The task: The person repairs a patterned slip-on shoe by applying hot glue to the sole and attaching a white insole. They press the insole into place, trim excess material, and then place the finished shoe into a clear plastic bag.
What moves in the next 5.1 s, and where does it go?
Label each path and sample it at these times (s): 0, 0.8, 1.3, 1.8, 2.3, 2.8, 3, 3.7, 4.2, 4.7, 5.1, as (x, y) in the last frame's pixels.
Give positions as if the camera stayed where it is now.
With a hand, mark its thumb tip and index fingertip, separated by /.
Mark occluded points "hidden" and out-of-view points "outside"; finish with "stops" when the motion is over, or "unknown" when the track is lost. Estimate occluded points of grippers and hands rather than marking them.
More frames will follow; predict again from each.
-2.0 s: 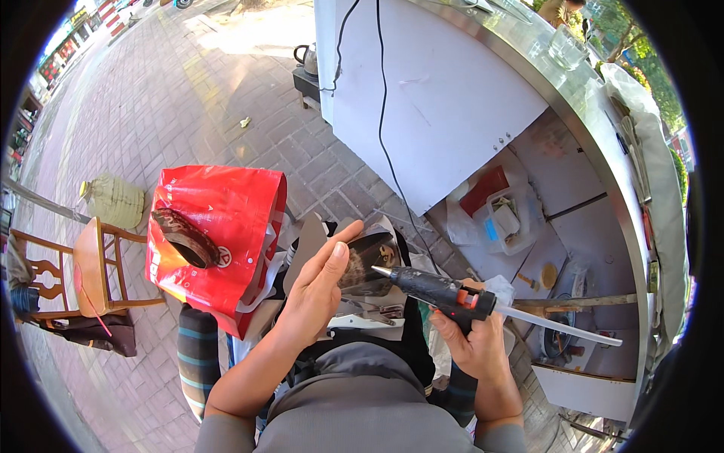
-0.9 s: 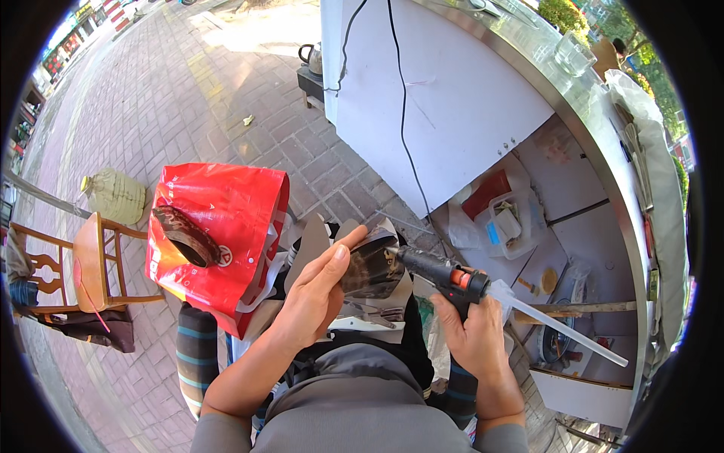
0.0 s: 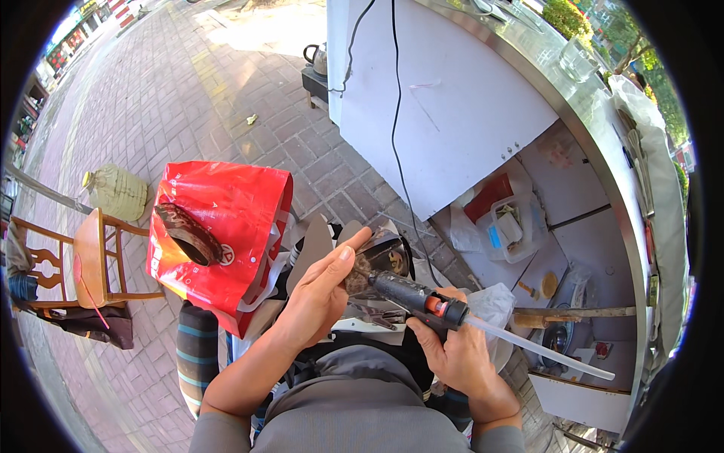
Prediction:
black hot glue gun: (419, 299) (452, 274) (457, 278) (617, 175) (604, 135) stops
dark patterned slip-on shoe: (374, 263) (375, 271) (375, 271) (375, 271) (378, 270) (371, 269) (362, 269) (364, 271) (353, 280) stops
right hand: (408, 323)/(423, 302) (440, 301)/(458, 279) (443, 305)/(462, 284) (607, 192)/(591, 205) (511, 206)/(520, 172) (385, 285)/(388, 227) (376, 288)/(378, 233) (377, 290)/(382, 260) (359, 300)/(378, 238) (365, 299)/(391, 237) (380, 296)/(385, 275)

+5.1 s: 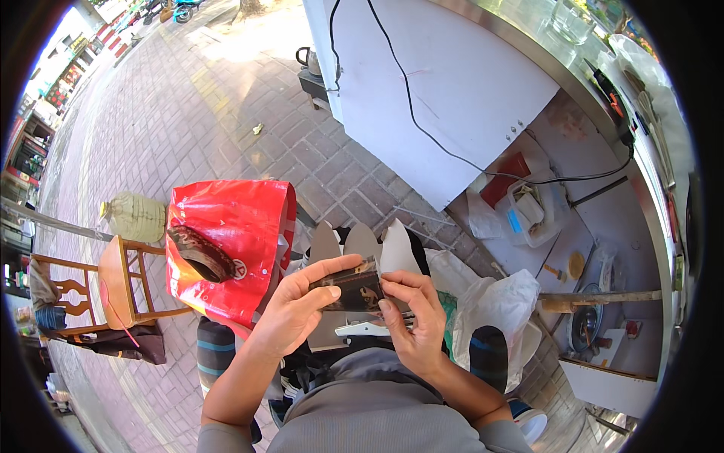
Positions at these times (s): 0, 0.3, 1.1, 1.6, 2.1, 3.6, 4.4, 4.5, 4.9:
dark patterned slip-on shoe: (353, 289) (354, 287) (357, 285) (352, 292) (341, 266) (356, 255) (352, 255) (352, 252) (367, 263)
left hand: (338, 289)/(355, 261) (337, 288)/(359, 260) (325, 281)/(336, 295) (321, 283)/(340, 293) (318, 287)/(334, 271) (374, 293)/(370, 280) (368, 281)/(366, 273) (363, 277)/(361, 267) (354, 274)/(359, 262)
right hand: (382, 302)/(384, 282) (380, 299)/(381, 274) (371, 298)/(365, 275) (370, 302)/(363, 279) (367, 308)/(380, 256) (386, 273)/(394, 269) (384, 272)/(390, 266) (385, 276)/(392, 264) (392, 296)/(397, 275)

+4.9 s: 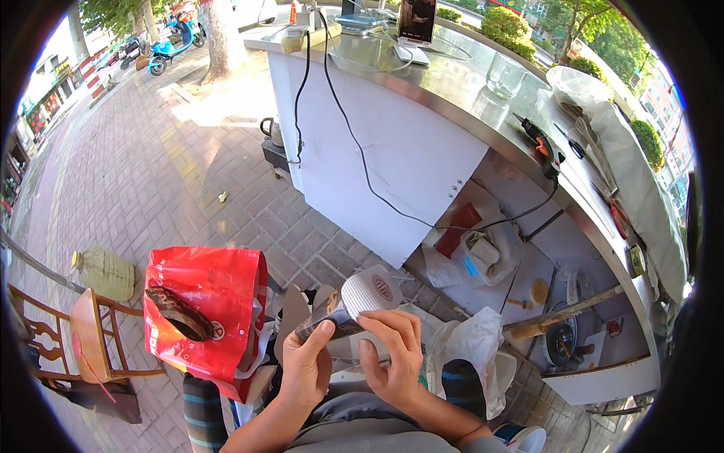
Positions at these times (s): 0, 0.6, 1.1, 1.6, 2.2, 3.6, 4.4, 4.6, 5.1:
dark patterned slip-on shoe: (337, 315) (343, 321) (338, 318) (333, 305) (331, 302) (316, 291) (163, 276) (176, 288) (185, 294)
left hand: (328, 325)/(330, 315) (325, 327)/(338, 313) (321, 327)/(332, 311) (331, 330)/(327, 311) (337, 328)/(331, 310) (331, 330)/(328, 312) (201, 309)/(201, 311) (204, 315)/(204, 319) (228, 360)/(209, 339)
right hand: (362, 340)/(364, 320) (363, 340)/(363, 319) (359, 335)/(352, 317) (352, 329)/(368, 315) (349, 321)/(362, 307) (347, 319)/(357, 305) (367, 332)/(365, 326) (388, 330)/(387, 327) (377, 350)/(378, 346)

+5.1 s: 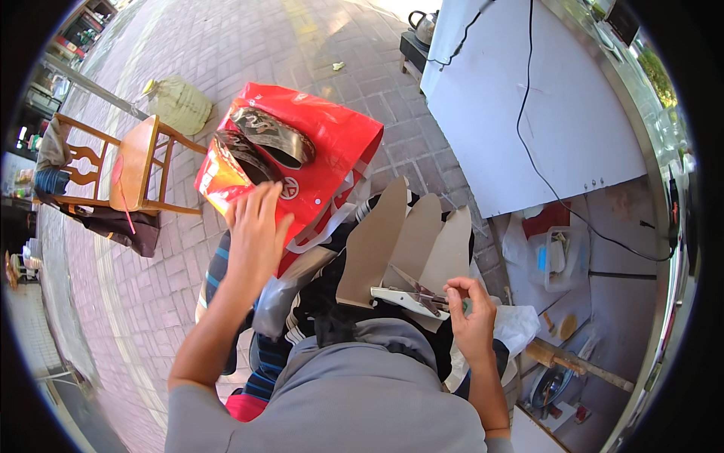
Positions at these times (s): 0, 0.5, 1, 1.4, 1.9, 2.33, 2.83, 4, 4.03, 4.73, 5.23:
clear plastic bag: hidden hidden hidden (289, 277) (292, 277) (296, 302) (325, 355) (426, 241) (421, 240) (406, 201) (414, 131)
left hand: (288, 226)/(277, 195) (284, 294)/(273, 280) (275, 296)/(270, 294) (283, 310)/(277, 308) (276, 310)/(274, 303) (245, 311)/(247, 299) (255, 352)/(230, 354) (276, 348)/(278, 325) (290, 341)/(291, 317) (353, 218)/(355, 208) (352, 118)/(361, 117)
right hand: (450, 290)/(452, 286) (435, 296)/(440, 301) (427, 297)/(433, 300) (428, 297)/(433, 299) (439, 288)/(442, 293) (450, 277)/(450, 285) (457, 276)/(458, 281) (475, 145)/(475, 158) (473, 146)/(473, 158) (454, 122)/(449, 122) (505, 177)/(515, 170)

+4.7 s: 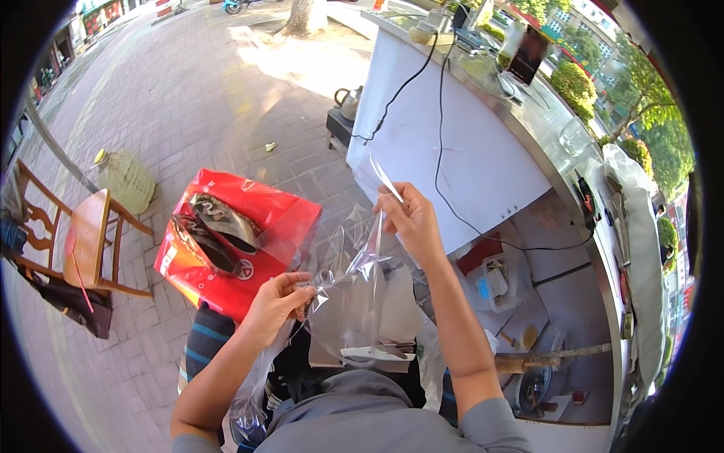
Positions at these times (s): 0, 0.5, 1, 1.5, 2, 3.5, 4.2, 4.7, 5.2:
dark patterned slip-on shoe: (226, 222) (226, 222) (226, 222) (226, 222) (226, 222) (226, 222) (227, 219) (210, 223) (471, 140)
dark patterned slip-on shoe: (204, 242) (204, 242) (204, 242) (204, 242) (204, 242) (204, 242) (196, 240) (198, 254) (423, 192)
clear plastic bag: (353, 266) (350, 207) (343, 239) (361, 243) (401, 239) (349, 224) (342, 229) (324, 191) (387, 281)
left hand: (310, 287)/(309, 279) (298, 202)/(305, 200) (309, 203)/(309, 199) (398, 247)/(382, 229) (378, 232)/(375, 234) (347, 184)/(336, 172) (315, 206)/(313, 213) (297, 174)/(295, 177) (377, 313)/(387, 303)
right hand: (383, 196)/(379, 195) (431, 230)/(438, 222) (367, 241)/(378, 238) (403, 214)/(396, 238) (429, 203)/(433, 217) (362, 171)/(360, 172) (231, 249)/(234, 241) (219, 231)/(221, 230) (511, 253)/(516, 247)

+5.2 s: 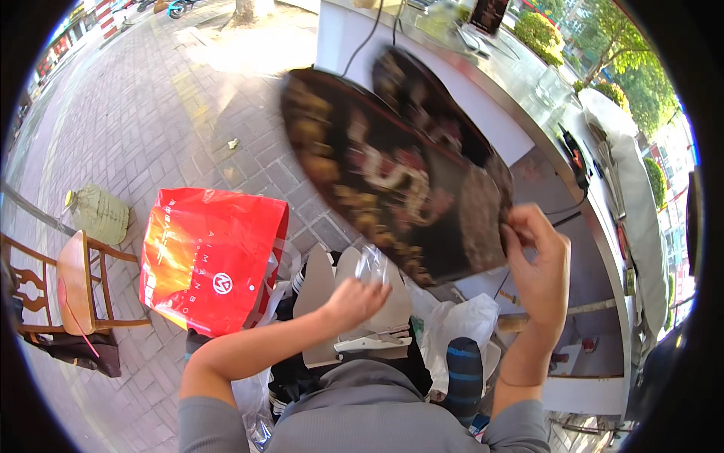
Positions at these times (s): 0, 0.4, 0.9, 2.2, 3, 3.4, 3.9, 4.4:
dark patterned slip-on shoe: (436, 108) (518, 220) (400, 303) (444, 300) (481, 315) (498, 301) (483, 308) (482, 309)
dark patterned slip-on shoe: (385, 181) (479, 255) (383, 343) (427, 338) (457, 350) (473, 328) (466, 339) (463, 339)
clear plastic bag: (371, 266) (290, 182) (310, 197) (344, 203) (415, 260) (422, 259) (405, 259) (417, 258)
left hand: (367, 302)/(376, 289) (231, 170)/(239, 172) (313, 229)/(315, 221) (342, 186)/(343, 183) (418, 285)/(417, 280) (426, 284)/(429, 270) (431, 282)/(432, 274) (438, 290)/(440, 279)
right hand: (499, 230)/(504, 223) (530, 303)/(534, 300) (433, 338)/(437, 334) (480, 339)/(481, 329) (506, 353)/(507, 345) (510, 345)/(512, 337) (494, 350)/(493, 336) (487, 345)/(484, 325)

